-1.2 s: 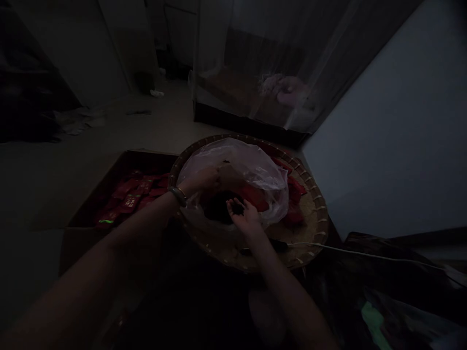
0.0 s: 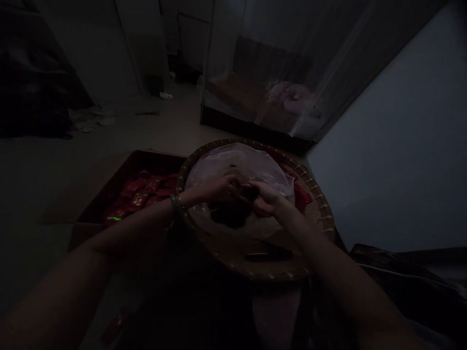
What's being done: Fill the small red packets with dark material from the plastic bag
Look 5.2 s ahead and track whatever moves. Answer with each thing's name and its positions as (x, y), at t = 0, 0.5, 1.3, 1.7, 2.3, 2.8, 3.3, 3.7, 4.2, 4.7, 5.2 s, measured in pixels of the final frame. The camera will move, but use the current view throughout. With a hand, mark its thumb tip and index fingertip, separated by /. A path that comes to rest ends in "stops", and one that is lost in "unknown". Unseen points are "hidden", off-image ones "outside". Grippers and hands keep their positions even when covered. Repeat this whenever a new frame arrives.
small red packet: (239, 189) (240, 190) (235, 191) (235, 191) (236, 195) (243, 207) (244, 211) (242, 211) (242, 210) (256, 225) (256, 222)
black corded heat sealer: (269, 253) (269, 253) (269, 253) (269, 253) (269, 253) (269, 253) (269, 253) (270, 254) (278, 241) (274, 216) (274, 213)
left hand: (237, 201)/(241, 200) (241, 201)/(241, 200) (234, 199)/(236, 201) (235, 202)/(236, 201) (238, 199)/(240, 197) (244, 222)/(241, 217) (243, 225)/(243, 220) (247, 215)/(245, 214) (246, 225)/(243, 218) (260, 241)/(257, 233) (247, 245)/(249, 241)
right hand: (249, 182)/(246, 182) (245, 188)/(242, 185) (240, 190)/(237, 187) (243, 204)/(233, 195) (239, 203)/(236, 194) (249, 198)/(251, 199) (249, 206)/(252, 207) (266, 252)/(262, 240) (276, 252)/(272, 236) (268, 220)/(268, 216) (272, 216)/(269, 214)

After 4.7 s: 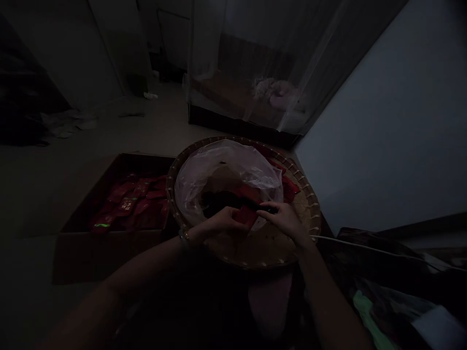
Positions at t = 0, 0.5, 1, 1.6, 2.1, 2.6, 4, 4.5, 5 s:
small red packet: (246, 217) (246, 214) (244, 215) (245, 216) (234, 208) (240, 213) hidden hidden hidden
black corded heat sealer: (261, 206) (262, 204) (260, 205) (262, 208) (265, 247) (262, 250) stops
left hand: (251, 232)/(248, 225) (239, 237)/(241, 233) (240, 236)/(242, 231) (238, 236)/(240, 233) (231, 225)/(232, 219) (229, 232)/(233, 227) (210, 202)/(216, 197) (216, 213)/(223, 206) (215, 214)/(224, 205)
right hand: (257, 211)/(257, 208) (261, 207)/(259, 206) (258, 210)/(259, 205) (260, 214)/(258, 210) (272, 257)/(264, 242) (251, 200)/(248, 200) (241, 217)/(238, 199) (245, 208)/(238, 195) (243, 200)/(238, 193)

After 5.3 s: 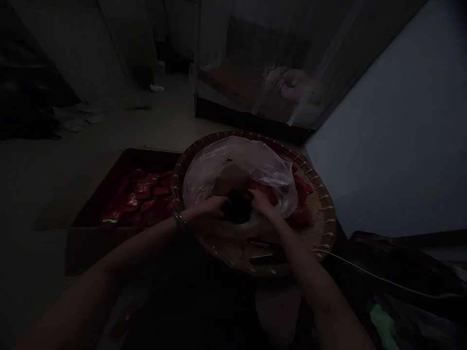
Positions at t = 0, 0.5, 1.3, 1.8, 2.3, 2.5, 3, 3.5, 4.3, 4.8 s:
translucent plastic bag: (240, 182) (240, 182) (248, 181) (258, 176) (276, 159) (279, 164) (254, 181) (248, 184) stops
stack of flat red packets: (263, 193) (263, 189) (268, 179) (280, 180) (295, 183) (297, 184) (275, 186) (275, 195) (267, 197) (267, 197)
left hand: (222, 215)/(231, 205) (222, 215)/(231, 205) (226, 162)/(224, 143) unknown
right hand: (254, 200)/(245, 192) (253, 198)/(254, 183) (275, 184)/(272, 179) (280, 186)/(283, 180) (293, 191)/(298, 184) (294, 193)/(301, 183) (278, 193)/(274, 185) (270, 198)/(267, 192) (248, 213)/(238, 203) (243, 218)/(238, 206)

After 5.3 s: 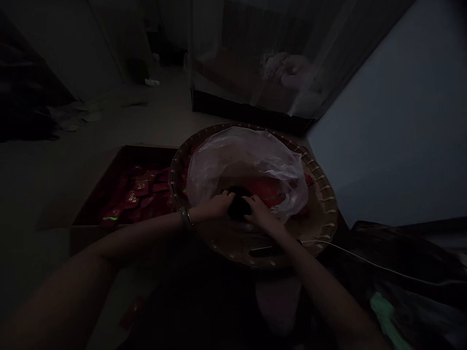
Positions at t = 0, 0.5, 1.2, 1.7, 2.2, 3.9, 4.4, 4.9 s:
left hand: (231, 215)/(236, 198) (239, 206)/(242, 195) (242, 194)/(245, 196) (240, 193)/(243, 195) (239, 189)/(242, 195) (241, 186)/(249, 194) (243, 203)/(252, 197) (239, 198)/(246, 195)
right hand: (246, 215)/(241, 198) (243, 207)/(241, 195) (238, 203)/(237, 192) (242, 205)/(238, 194) (238, 205)/(231, 197) (251, 197)/(247, 191) (263, 199)/(264, 193) (263, 199)/(269, 191)

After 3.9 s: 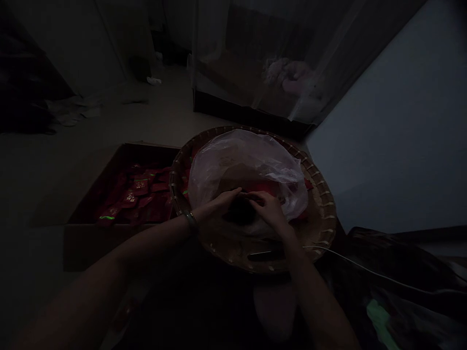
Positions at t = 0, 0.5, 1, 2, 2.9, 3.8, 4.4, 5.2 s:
small red packet: hidden hidden (262, 194) (249, 185) (248, 188) (245, 186) (248, 186) (236, 189)
left hand: (242, 189)/(250, 198) (244, 206)/(253, 201) (240, 201)/(246, 198) (242, 192)/(246, 191) (240, 190)/(244, 187) (234, 183)/(235, 182) (239, 192)/(244, 175) (233, 196)/(236, 184)
right hand: (252, 201)/(248, 194) (263, 203)/(264, 197) (263, 203)/(269, 195) (252, 191)/(253, 174) (251, 189)/(250, 187) (248, 189)/(248, 188) (254, 184)/(249, 184) (249, 203)/(244, 194)

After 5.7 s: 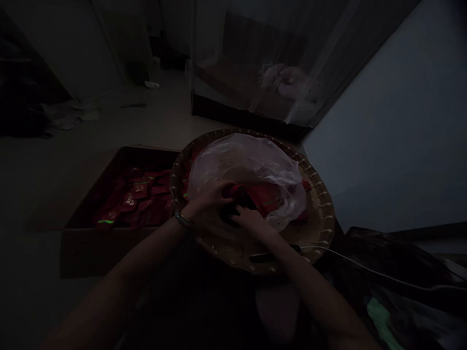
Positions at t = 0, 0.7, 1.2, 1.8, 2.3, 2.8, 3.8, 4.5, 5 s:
small red packet: (233, 192) (235, 192) (235, 192) (233, 192) (233, 192) (233, 192) (233, 192) (233, 194) (244, 199)
left hand: (234, 199)/(237, 184) (234, 200)/(237, 184) (234, 201)/(238, 186) (233, 200)/(237, 184) (233, 200)/(237, 184) (234, 200)/(237, 185) (234, 203)/(238, 186) (236, 205)/(238, 187) (231, 208)/(234, 203)
right hand: (238, 223)/(229, 219) (245, 209)/(246, 204) (251, 206)/(252, 200) (242, 220)/(235, 214) (237, 223)/(232, 219) (248, 206)/(249, 205) (246, 189)/(238, 183) (238, 200)/(237, 196) (258, 201)/(254, 201)

